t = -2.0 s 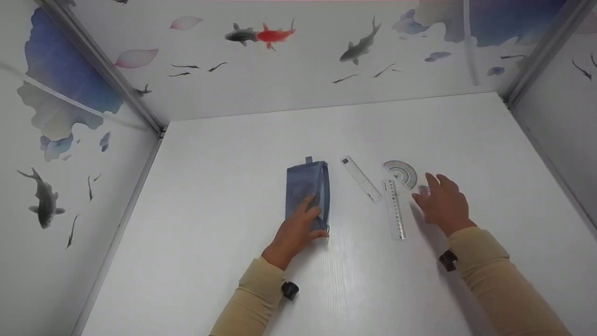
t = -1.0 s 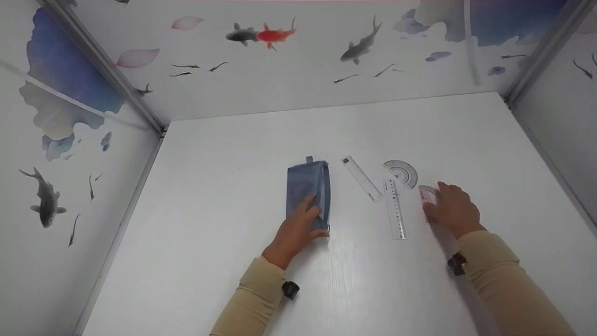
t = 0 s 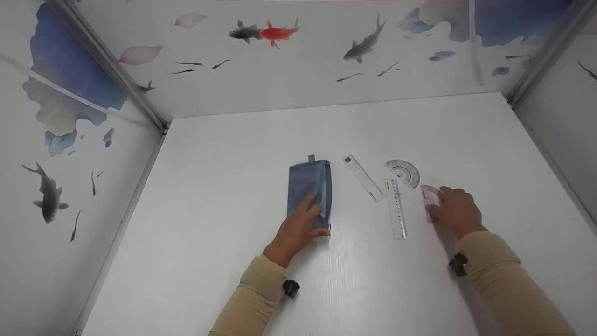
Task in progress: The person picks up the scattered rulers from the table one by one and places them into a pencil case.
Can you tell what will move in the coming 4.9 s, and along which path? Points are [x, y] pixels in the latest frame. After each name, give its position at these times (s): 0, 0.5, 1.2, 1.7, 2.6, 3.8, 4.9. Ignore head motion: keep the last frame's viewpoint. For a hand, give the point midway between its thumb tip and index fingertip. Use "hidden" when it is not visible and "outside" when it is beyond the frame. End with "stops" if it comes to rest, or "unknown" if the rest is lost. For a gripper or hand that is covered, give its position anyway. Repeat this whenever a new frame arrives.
pink protractor: [431, 199] [432, 199] [432, 200] [432, 199] [434, 199] [434, 197] [421, 192]
right hand: [437, 199] [438, 200] [439, 199] [440, 199] [441, 200] [443, 197] [426, 190]

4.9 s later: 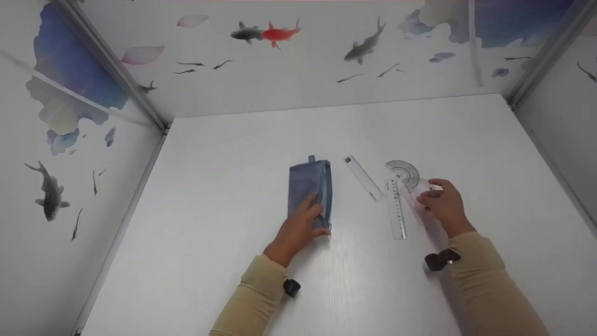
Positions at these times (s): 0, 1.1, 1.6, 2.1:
pink protractor: [421, 192] [388, 188] [374, 189] [359, 189]
right hand: [426, 190] [398, 188] [383, 189] [368, 190]

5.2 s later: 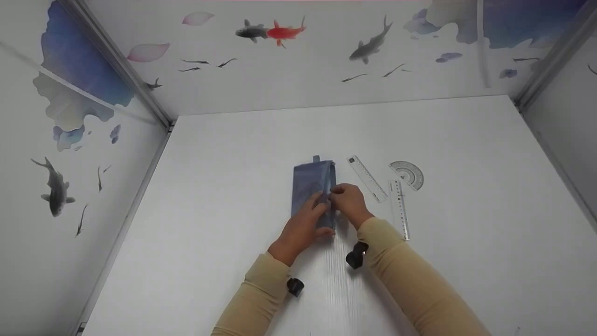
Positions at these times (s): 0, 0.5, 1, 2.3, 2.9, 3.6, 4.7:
right hand: [333, 193] [335, 192] [344, 187] [366, 177] [377, 177] [393, 174] [411, 168]

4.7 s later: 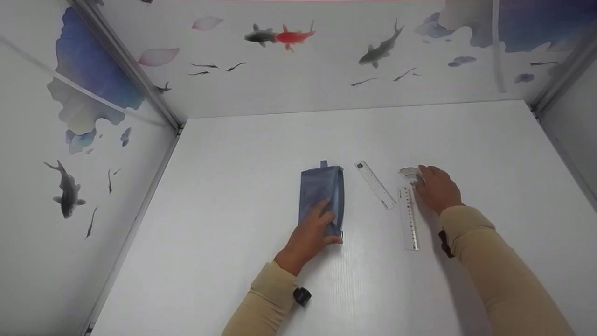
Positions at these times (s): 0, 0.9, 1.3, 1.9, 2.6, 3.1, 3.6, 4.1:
clear gray protractor: [411, 175] [411, 175] [411, 176] [414, 178] [420, 180] [424, 181] stops
right hand: [421, 175] [418, 177] [419, 177] [423, 179] [429, 180] [433, 182] stops

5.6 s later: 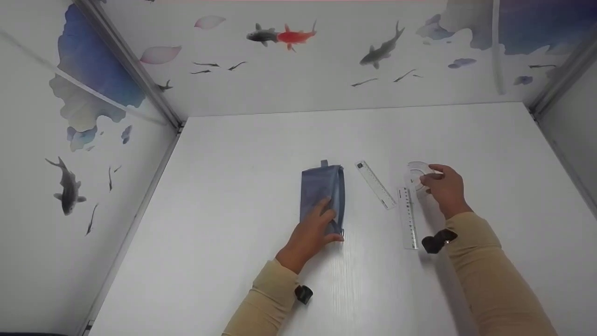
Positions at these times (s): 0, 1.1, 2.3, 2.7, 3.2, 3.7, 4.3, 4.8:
clear gray protractor: [419, 176] [397, 180] [364, 193] [355, 195] [350, 196] [347, 194] hidden hidden
right hand: [428, 172] [405, 177] [372, 189] [365, 191] [358, 193] [351, 195] [348, 197] [346, 197]

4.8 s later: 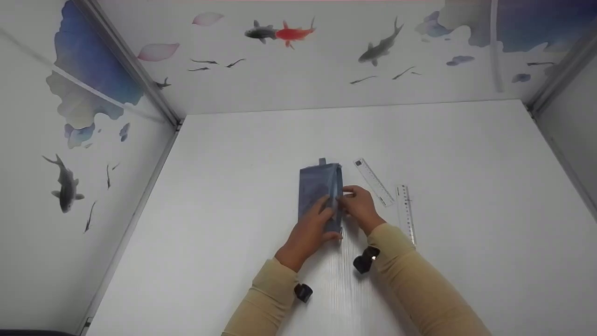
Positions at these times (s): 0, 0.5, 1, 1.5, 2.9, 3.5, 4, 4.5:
right hand: [344, 195] [346, 194] [352, 193] [360, 195] [383, 202] [392, 207] [400, 211] [403, 213]

